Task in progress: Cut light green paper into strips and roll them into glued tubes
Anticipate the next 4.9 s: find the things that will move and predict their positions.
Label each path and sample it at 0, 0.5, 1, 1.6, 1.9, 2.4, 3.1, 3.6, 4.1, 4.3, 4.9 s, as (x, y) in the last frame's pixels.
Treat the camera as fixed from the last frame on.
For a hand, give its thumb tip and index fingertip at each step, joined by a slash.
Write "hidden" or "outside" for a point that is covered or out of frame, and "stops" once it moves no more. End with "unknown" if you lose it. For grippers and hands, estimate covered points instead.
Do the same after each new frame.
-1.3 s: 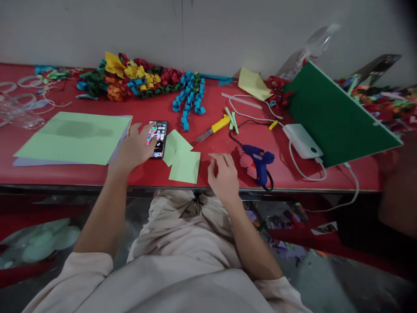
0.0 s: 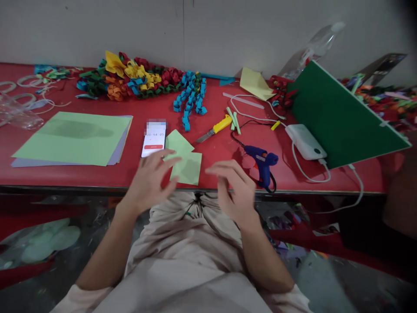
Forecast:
light green paper square: (188, 169) (190, 171) (202, 167) (201, 169) (202, 173) (205, 170) (205, 164) (205, 160) (204, 161) (202, 164) (204, 165)
left hand: (176, 174)/(181, 156) (181, 175)/(186, 169) (190, 158)/(191, 155) (199, 162)/(197, 156) (203, 162)/(199, 161) (190, 169)/(202, 164) (202, 169)/(202, 169) (203, 160)/(195, 147) (202, 159)/(196, 154) (198, 161)/(197, 158) (206, 165)/(201, 161)

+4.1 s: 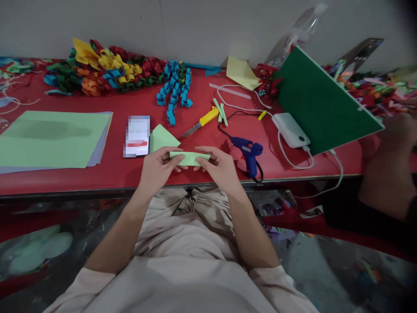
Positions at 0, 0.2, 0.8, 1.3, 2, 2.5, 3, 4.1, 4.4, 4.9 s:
light green paper square: (190, 158) (188, 161) (190, 162) (190, 165) (188, 164) (187, 168) stops
left hand: (186, 156)/(181, 151) (182, 159)/(181, 155) (190, 162)/(186, 158) (185, 162)/(188, 160) (184, 161)/(186, 159) (184, 164)/(183, 161) (183, 163)/(183, 162) (182, 167)/(185, 163) (183, 162)/(184, 162) (180, 169)/(187, 163)
right hand: (196, 159)/(194, 149) (198, 160)/(193, 156) (191, 163)/(189, 160) (196, 162)/(186, 161) (193, 164)/(188, 159) (194, 166)/(188, 160) (194, 168)/(187, 162) (193, 167)/(188, 164) (193, 168)/(187, 161) (198, 169)/(190, 164)

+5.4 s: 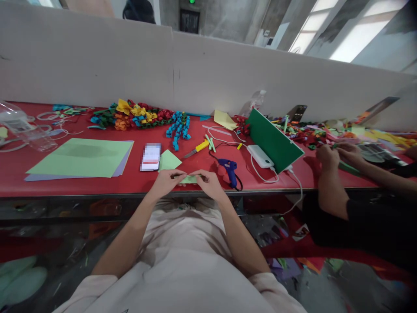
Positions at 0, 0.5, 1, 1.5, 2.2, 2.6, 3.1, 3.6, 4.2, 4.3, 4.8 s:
left hand: (187, 175)/(188, 175) (187, 175)/(187, 177) (183, 175)/(186, 175) (187, 175)/(187, 172) (189, 172)/(187, 169) (186, 176)/(188, 174) (189, 177)/(187, 176) (181, 175)/(185, 175) (189, 189)/(191, 179) (185, 189)/(188, 179) (179, 189)/(184, 180)
right hand: (195, 177)/(190, 175) (191, 176)/(189, 176) (192, 173)/(188, 175) (193, 176)/(191, 175) (193, 173)/(191, 171) (196, 175)/(191, 173) (190, 178)/(189, 177) (200, 175)/(194, 176) (203, 181)/(199, 176) (208, 181)/(204, 175) (195, 183)/(190, 176)

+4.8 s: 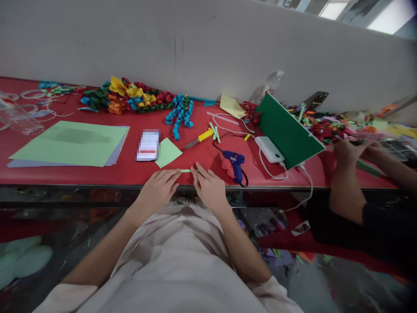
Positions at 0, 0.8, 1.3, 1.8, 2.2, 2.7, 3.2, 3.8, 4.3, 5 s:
light green paper square: (185, 170) (195, 168) (197, 166) (193, 168) (189, 170) (190, 169) (193, 169) (196, 168) (198, 171) (198, 173)
blue hot glue gun: (234, 161) (234, 161) (231, 166) (212, 171) (206, 170) (209, 169) (220, 167) (230, 159) (226, 158) (226, 158)
left hand: (178, 185)/(184, 174) (186, 171)/(189, 171) (185, 170)/(190, 168) (185, 170)/(188, 170) (185, 169)/(187, 170) (185, 170)/(187, 170) (184, 170)/(187, 170) (184, 171)/(190, 171) (181, 182)/(189, 173) (181, 181)/(188, 173)
right hand: (195, 178)/(191, 169) (239, 171)/(245, 167) (226, 171)/(226, 175) (209, 176)/(211, 178) (205, 175)/(210, 182) (207, 175)/(212, 181) (216, 172)/(223, 183) (223, 164)/(224, 165) (211, 178)/(211, 171) (212, 179)/(209, 171)

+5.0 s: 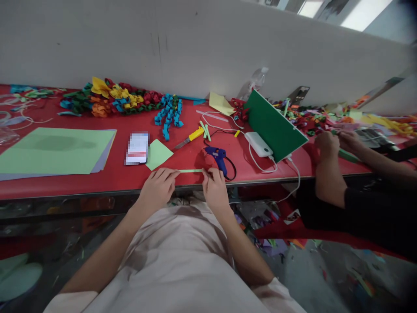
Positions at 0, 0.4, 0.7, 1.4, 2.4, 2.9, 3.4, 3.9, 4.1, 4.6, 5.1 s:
light green paper square: (190, 171) (197, 172) (191, 171) (181, 185) (213, 131) stops
light green paper square: (159, 154) (159, 154) (159, 154) (159, 154) (169, 178) (175, 169) (187, 162) (183, 174) (179, 172) (180, 174) (178, 177)
light green paper square: hidden hidden hidden hidden hidden (146, 164) (155, 158) stops
left hand: (173, 181)/(180, 172) (193, 181)/(195, 171) (177, 187)/(186, 174) (170, 184)/(172, 184) (162, 189)/(172, 184) (163, 169)/(155, 174) (168, 158)/(162, 156) (170, 160)/(173, 156) (173, 164)/(172, 159) (174, 165)/(174, 163) (175, 164)/(175, 165)
right hand: (204, 177)/(201, 168) (203, 177)/(201, 169) (202, 177)/(200, 169) (191, 184)/(189, 184) (229, 130)/(226, 127) (183, 165)/(187, 160) (192, 162)/(193, 165) (188, 170)/(185, 166) (185, 165)/(182, 160) (188, 168)/(181, 163) (184, 168)/(181, 165)

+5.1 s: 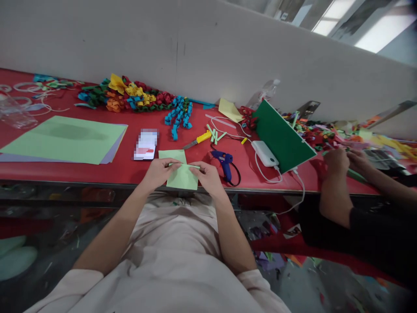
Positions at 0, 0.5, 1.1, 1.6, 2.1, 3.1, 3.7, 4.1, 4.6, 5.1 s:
light green paper square: (183, 177) (183, 178) (188, 169) (189, 166) (189, 165) (188, 170) stops
left hand: (182, 164)/(182, 165) (184, 168)/(183, 168) (176, 177)/(188, 172) (184, 167)/(182, 167) (184, 163)/(181, 154) (184, 169)/(185, 168) (186, 167)/(183, 164) (185, 165)/(186, 167) (185, 170)/(186, 165) (183, 166)/(185, 165)
right hand: (191, 168)/(188, 166) (189, 168)/(186, 168) (196, 162)/(193, 163) (204, 160)/(191, 161) (192, 169)/(192, 158) (198, 172)/(190, 167) (193, 169)/(190, 163) (192, 168)/(188, 168) (191, 171)/(188, 165) (192, 166)/(187, 166)

